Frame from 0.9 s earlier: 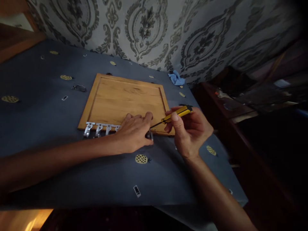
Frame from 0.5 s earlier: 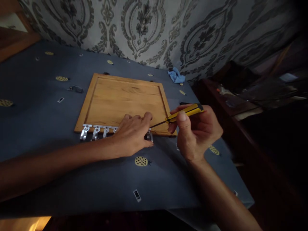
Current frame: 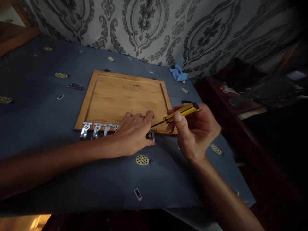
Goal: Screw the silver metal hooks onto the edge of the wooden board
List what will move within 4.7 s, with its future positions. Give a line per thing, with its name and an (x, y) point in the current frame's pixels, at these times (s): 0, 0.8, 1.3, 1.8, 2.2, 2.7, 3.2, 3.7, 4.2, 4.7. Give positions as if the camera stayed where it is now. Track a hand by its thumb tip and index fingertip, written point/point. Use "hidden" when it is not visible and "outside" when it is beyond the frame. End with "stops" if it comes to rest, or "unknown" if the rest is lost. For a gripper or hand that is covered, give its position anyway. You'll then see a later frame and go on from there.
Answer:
yellow and black screwdriver: (175, 116) (175, 116) (177, 116) (177, 117) (190, 114) (178, 116) (177, 116) (178, 116) (178, 116) (182, 116)
left hand: (153, 141)/(151, 121) (153, 140)/(151, 121) (154, 140)/(152, 122) (153, 140)/(153, 122) (153, 140)/(153, 123) (154, 142)/(152, 121) (147, 144)/(148, 120) (153, 143)/(152, 121) (152, 140)/(152, 119) (151, 141)/(151, 121)
right hand: (173, 112)/(175, 112) (168, 113)/(180, 117) (166, 115)/(168, 114) (166, 113)/(170, 120) (194, 106)/(185, 114) (173, 110)/(171, 116) (173, 110)/(172, 118) (173, 110)/(173, 118) (172, 110)/(173, 119) (178, 111)/(175, 115)

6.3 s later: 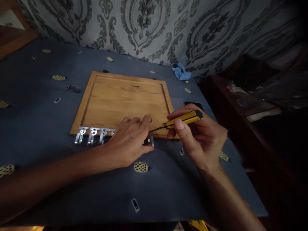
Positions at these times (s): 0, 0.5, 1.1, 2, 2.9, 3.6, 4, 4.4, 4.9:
yellow and black screwdriver: (176, 123) (176, 124) (176, 123) (175, 123) (177, 122) (191, 123) (189, 119) (180, 117) (184, 121)
right hand: (172, 120)/(168, 130) (163, 125)/(166, 124) (166, 124)/(165, 116) (167, 123)/(172, 122) (173, 118)/(177, 119) (192, 118)/(196, 119) (186, 114)/(192, 117) (178, 112)/(183, 115) (183, 114)/(189, 116)

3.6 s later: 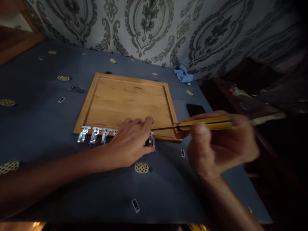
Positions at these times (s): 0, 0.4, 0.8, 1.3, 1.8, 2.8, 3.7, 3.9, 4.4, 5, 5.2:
yellow and black screwdriver: (193, 125) (191, 121) (182, 119) (186, 123) (180, 125) (177, 126) (184, 123) (181, 124) (177, 126) (175, 128) (186, 129)
right hand: (194, 120)/(199, 121) (189, 116)/(194, 119) (180, 114)/(185, 117) (185, 116)/(191, 118) (177, 121)/(180, 121) (176, 123)/(176, 117) (185, 116)/(183, 117) (180, 118)/(179, 119) (176, 120)/(177, 123) (168, 124)/(176, 127) (183, 122)/(189, 124)

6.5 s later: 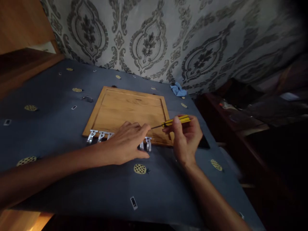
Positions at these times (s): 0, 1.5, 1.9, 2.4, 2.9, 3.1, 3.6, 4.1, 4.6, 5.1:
yellow and black screwdriver: (171, 123) (158, 129) stops
left hand: (147, 156)/(148, 135) (150, 151)/(150, 135) (151, 151)/(151, 135) (150, 151)/(150, 134) (148, 152)/(149, 132) (148, 153)/(150, 136) (149, 152)/(150, 135) (151, 153)/(150, 136) (150, 152)/(151, 134) (149, 151)/(149, 133)
right hand: (174, 116)/(176, 120) (153, 141)/(145, 137) (152, 142)/(146, 139) (150, 143)/(146, 140) (149, 144)/(147, 140) (150, 144)/(147, 140) (150, 144)/(147, 140) (151, 144)/(146, 139) (159, 136)/(153, 133) (166, 128)/(165, 126)

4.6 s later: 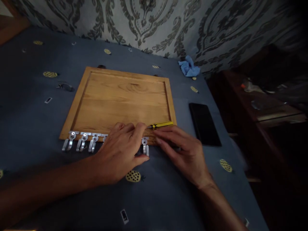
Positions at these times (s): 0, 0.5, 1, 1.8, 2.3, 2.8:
small clear plastic bag: (65, 87) (65, 87) (65, 87) (68, 85) (68, 89) (68, 93)
left hand: (145, 155)/(147, 133) (144, 154)/(145, 133) (149, 158)/(147, 131) (145, 154)/(151, 135) (144, 152)/(150, 138) (145, 149)/(154, 134)
right hand: (157, 138)/(150, 134) (167, 125)/(166, 123) (121, 100)/(120, 93) (58, 89)/(60, 82) (62, 88)/(63, 88) (65, 95)/(65, 95)

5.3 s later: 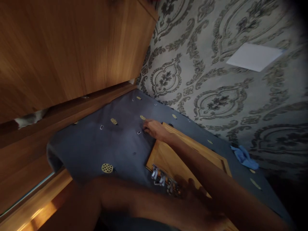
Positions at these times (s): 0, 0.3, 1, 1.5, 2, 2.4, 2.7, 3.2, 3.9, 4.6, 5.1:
small dark screw: hidden hidden hidden (155, 139) hidden hidden hidden hidden (258, 216) (226, 219) hidden
right hand: (142, 132)/(141, 127) (143, 133)/(141, 128) (142, 133)/(141, 128) (155, 138)/(154, 140) (169, 155)/(168, 157) (169, 161)/(167, 165) (174, 164)/(173, 169) (174, 167)/(174, 173) (260, 219)/(250, 212) (228, 224)/(224, 217) (226, 221)/(221, 212)

